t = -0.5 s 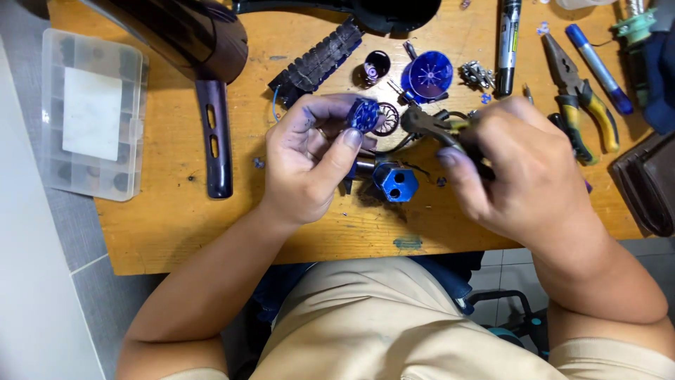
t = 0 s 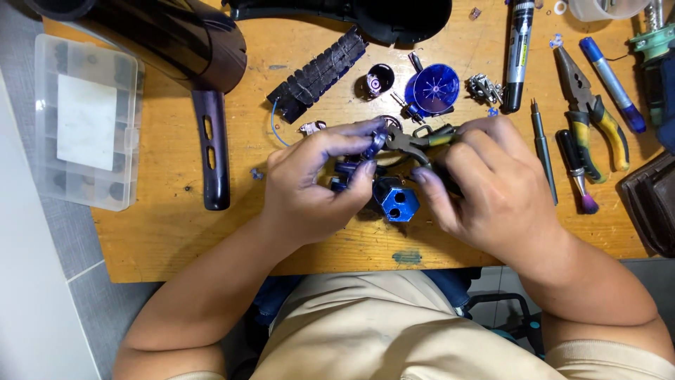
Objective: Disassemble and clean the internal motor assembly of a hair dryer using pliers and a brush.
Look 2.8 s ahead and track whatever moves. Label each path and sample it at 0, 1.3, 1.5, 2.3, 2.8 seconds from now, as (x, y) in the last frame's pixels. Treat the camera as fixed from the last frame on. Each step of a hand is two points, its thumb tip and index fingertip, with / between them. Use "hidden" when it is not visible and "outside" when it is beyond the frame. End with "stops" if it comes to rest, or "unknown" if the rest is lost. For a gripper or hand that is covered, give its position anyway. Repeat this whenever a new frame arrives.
small blue plastic motor part: (374, 142) (374, 173) (374, 175) (377, 167) (377, 164)
cutting pliers with dark yellow-trimmed handles: (424, 149) (431, 190) (430, 192) (426, 186) (425, 187)
left hand: (369, 164)/(364, 142) (367, 170)/(389, 162) (365, 170)/(392, 167) (364, 155)/(388, 151) (364, 148)/(390, 150)
right hand: (421, 166)/(459, 175) (413, 193)/(431, 162) (415, 196)/(430, 165) (416, 196)/(425, 163) (414, 195)/(422, 164)

